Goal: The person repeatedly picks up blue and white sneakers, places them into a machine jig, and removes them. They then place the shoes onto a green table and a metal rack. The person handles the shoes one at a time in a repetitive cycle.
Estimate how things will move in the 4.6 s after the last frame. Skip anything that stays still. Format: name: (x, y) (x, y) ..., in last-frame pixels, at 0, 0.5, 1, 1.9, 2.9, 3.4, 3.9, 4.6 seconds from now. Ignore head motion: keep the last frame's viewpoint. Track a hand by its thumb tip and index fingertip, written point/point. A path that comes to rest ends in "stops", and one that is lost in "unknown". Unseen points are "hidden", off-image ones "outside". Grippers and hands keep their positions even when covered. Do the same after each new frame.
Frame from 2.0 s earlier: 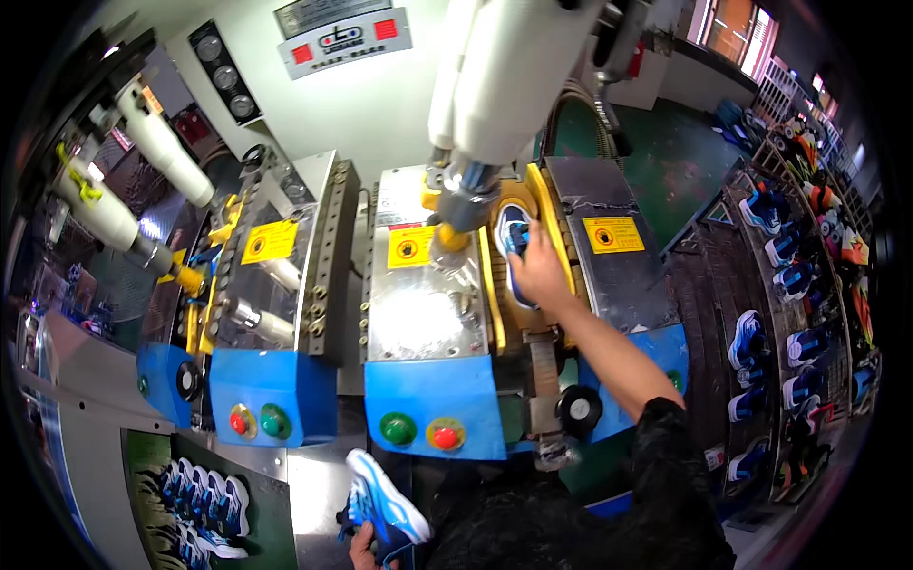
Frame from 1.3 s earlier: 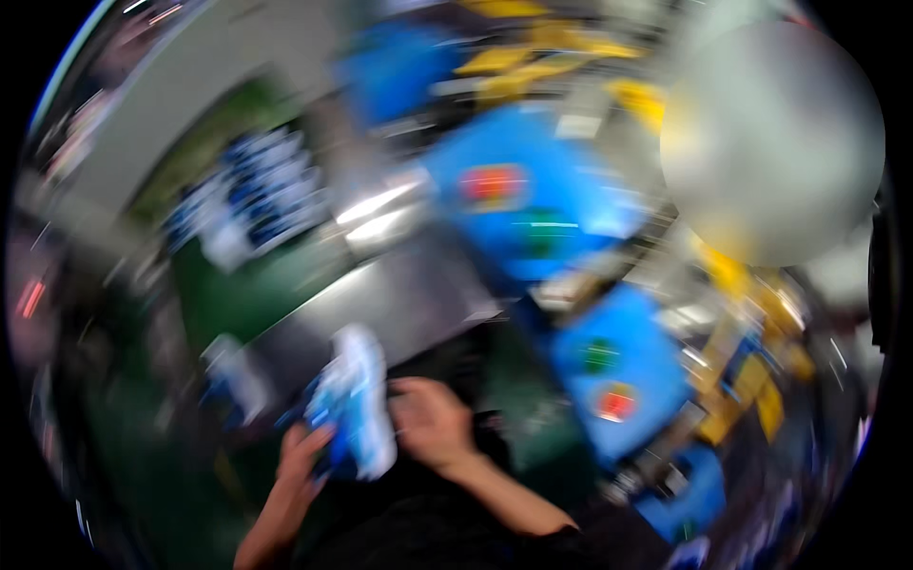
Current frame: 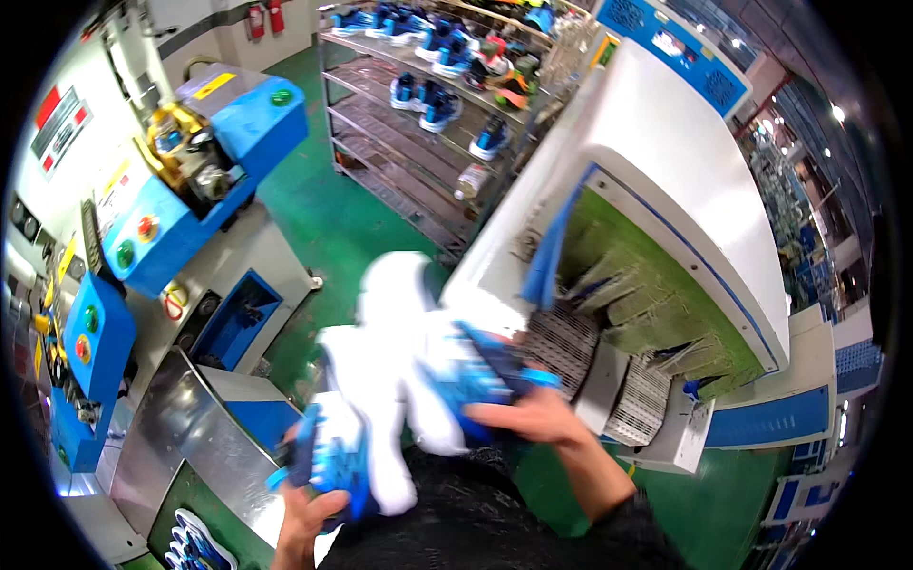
blue and white sneaker: (442, 356) (679, 412) hidden hidden hidden hidden hidden hidden
blue and white sneaker: (347, 427) (624, 351) hidden hidden hidden hidden hidden hidden
blue and white sneaker: (207, 541) (207, 541) (207, 541) outside (198, 353) (148, 302) (161, 293) (143, 304)
blue and white sneaker: hidden hidden hidden hidden (167, 287) (147, 408) (227, 503) (235, 478)
left hand: (344, 495)/(309, 429) (594, 381)/(594, 338) outside outside (167, 296)/(152, 300) (148, 447)/(147, 434) (241, 523)/(242, 532) (242, 513)/(238, 494)
right hand: (469, 424)/(475, 353) (683, 411)/(699, 399) outside/(271, 551) outside (245, 380)/(245, 357) (157, 284)/(162, 291) (155, 291)/(160, 263) (285, 395)/(263, 369)

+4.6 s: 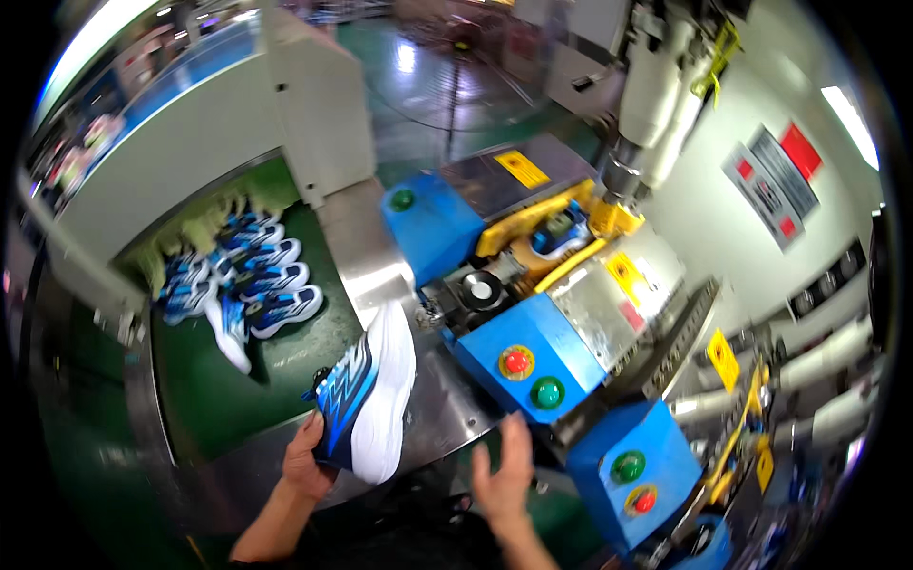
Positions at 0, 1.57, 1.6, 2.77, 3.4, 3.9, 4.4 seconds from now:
blue and white sneaker: (365, 395) (250, 470) stops
blue and white sneaker: (187, 299) (195, 343) (189, 340) (217, 366) (370, 475) (404, 477) (393, 486)
blue and white sneaker: (228, 331) (228, 331) (228, 331) (254, 385) (363, 442) (363, 442) (352, 463)
left hand: (319, 410)/(345, 394) (223, 395)/(213, 387) (223, 394)/(212, 387) (209, 382)/(216, 377) (337, 499)/(346, 465) (329, 488)/(336, 461) (347, 465)/(354, 451)
right hand: (480, 450)/(509, 422) (216, 356)/(211, 333) (211, 351)/(207, 327) (252, 396)/(261, 381) (381, 527)/(387, 506) (397, 513)/(412, 491) (394, 486)/(394, 471)

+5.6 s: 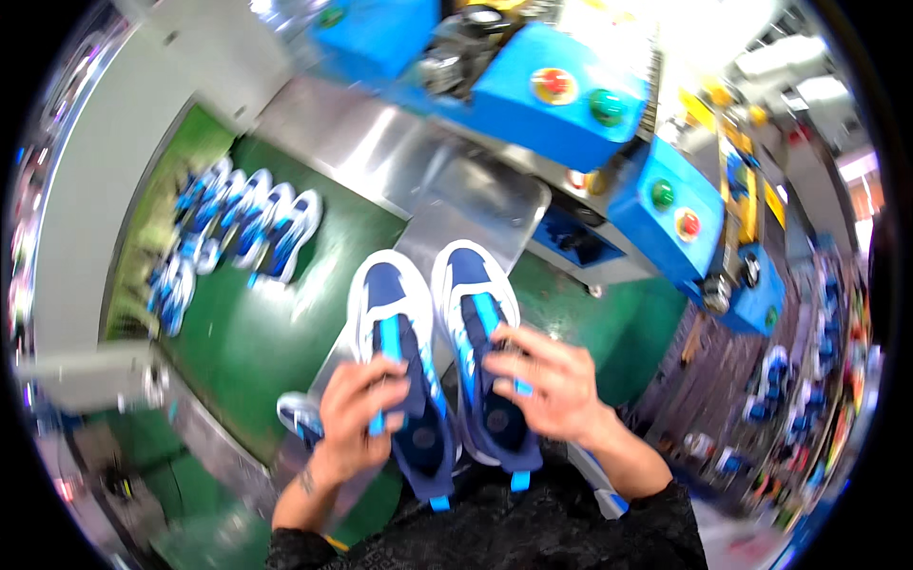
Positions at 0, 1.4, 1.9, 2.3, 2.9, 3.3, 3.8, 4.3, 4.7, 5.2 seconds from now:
blue and white sneaker: hidden hidden hidden hidden (504, 14) (504, 14) (508, 21) (300, 109) (322, 163) (368, 174)
blue and white sneaker: (485, 356) outside hidden hidden hidden hidden hidden hidden hidden hidden
blue and white sneaker: (404, 373) outside hidden hidden hidden hidden hidden hidden hidden hidden
blue and white sneaker: (288, 237) (288, 237) (288, 237) (300, 253) (180, 362) (591, 205) (581, 70) outside (515, 10) outside
left hand: (411, 409)/(408, 387) outside (270, 326)/(263, 316) (240, 377)/(226, 370) (221, 391)/(223, 308) (448, 192)/(424, 169) (511, 16)/(495, 9) (250, 164)/(273, 150) (293, 214)/(291, 208) (341, 233)/(362, 219)
right hand: (495, 383)/(493, 362) outside (389, 362)/(386, 320) (292, 248)/(327, 245) (280, 433)/(244, 324) (599, 276)/(588, 212) (595, 139)/(592, 151) outside (506, 9)/(536, 5) (581, 191)/(588, 135)

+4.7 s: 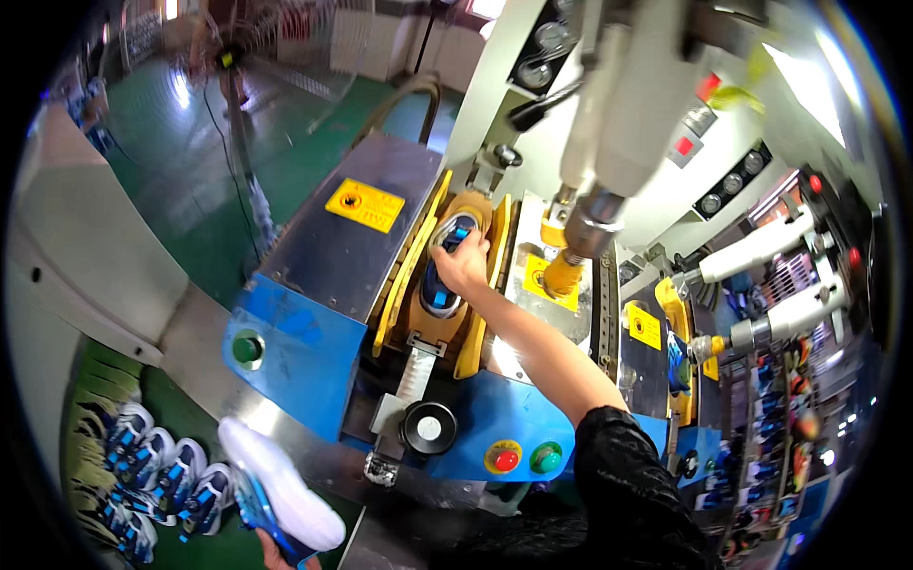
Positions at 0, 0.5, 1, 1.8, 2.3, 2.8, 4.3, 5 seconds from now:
blue and white sneaker: (679, 365) (679, 365) (679, 365) (679, 365) (679, 365) (679, 365) outside outside
blue and white sneaker: (278, 492) (363, 549) outside outside stops
blue and white sneaker: (449, 265) (493, 307) (493, 307) (493, 307) (493, 307) (493, 307) hidden hidden
blue and white sneaker: (128, 533) (128, 533) (128, 533) (145, 554) hidden hidden (697, 431) (729, 486)
left hand: (271, 538)/(257, 518) outside/(355, 562) outside outside outside unknown
right hand: (435, 250)/(467, 234) (526, 490)/(534, 448) outside (154, 558)/(126, 541) unknown

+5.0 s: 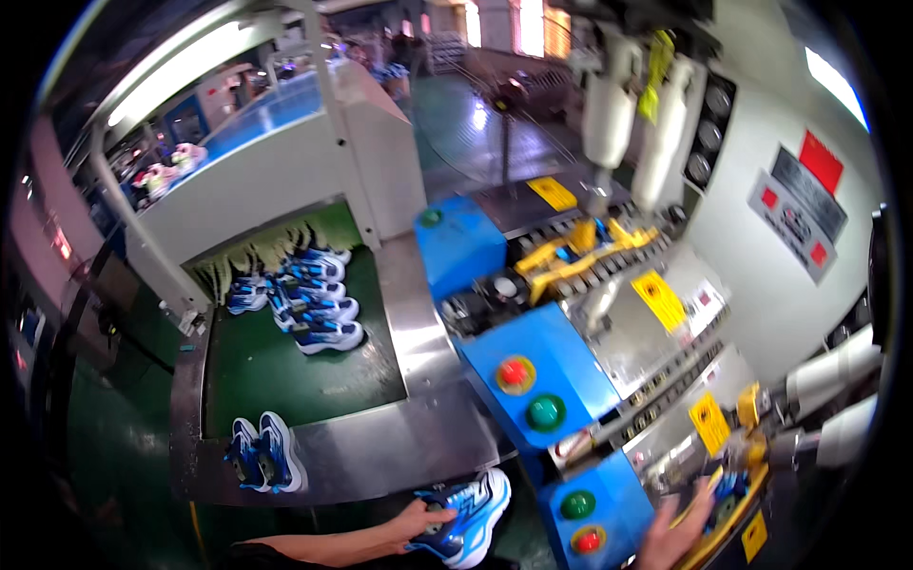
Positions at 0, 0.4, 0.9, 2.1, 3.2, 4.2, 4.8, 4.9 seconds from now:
blue and white sneaker: (464, 519) (381, 528) (180, 418) stops
blue and white sneaker: (546, 221) (546, 221) (546, 221) (546, 221) (546, 221) (546, 221) (573, 238) (560, 238)
blue and white sneaker: (328, 336) (328, 336) (328, 336) hidden (314, 351) (230, 423) (380, 384) (408, 390)
left hand: (457, 511)/(461, 506) (393, 514)/(395, 501) (333, 503)/(301, 477) unknown
right hand: (677, 501)/(709, 483) (486, 494)/(501, 476) (411, 519)/(431, 489) unknown

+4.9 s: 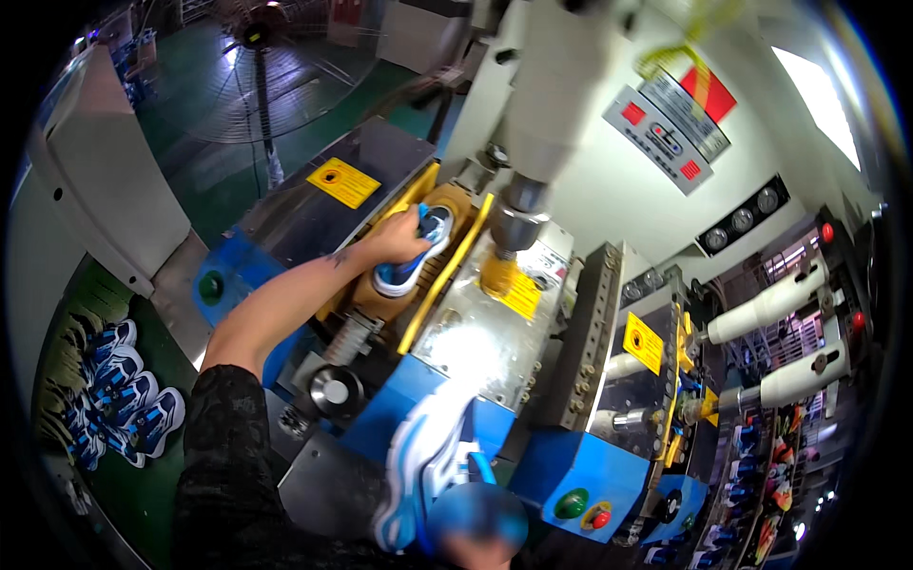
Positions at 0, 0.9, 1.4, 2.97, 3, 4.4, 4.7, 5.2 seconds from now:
blue and white sneaker: (414, 249) (223, 413) (298, 533) outside outside hidden hidden hidden
blue and white sneaker: (435, 470) (437, 256) (458, 262) (458, 262) (458, 262) (458, 262) hidden hidden
blue and white sneaker: (86, 446) (86, 446) (86, 446) (87, 419) (87, 420) (572, 569) (648, 546) (648, 538)
left hand: (431, 243)/(419, 212) (177, 437)/(188, 417) (284, 563)/(253, 516) outside outside outside/(533, 567) (667, 455)/(653, 415) (687, 448)/(671, 420)
right hand: (438, 534)/(458, 496) (420, 234)/(456, 237) (427, 525)/(457, 479) (88, 421)/(79, 404) (90, 423)/(82, 407) outside/(568, 567) outside/(656, 562) (669, 560)/(661, 549)

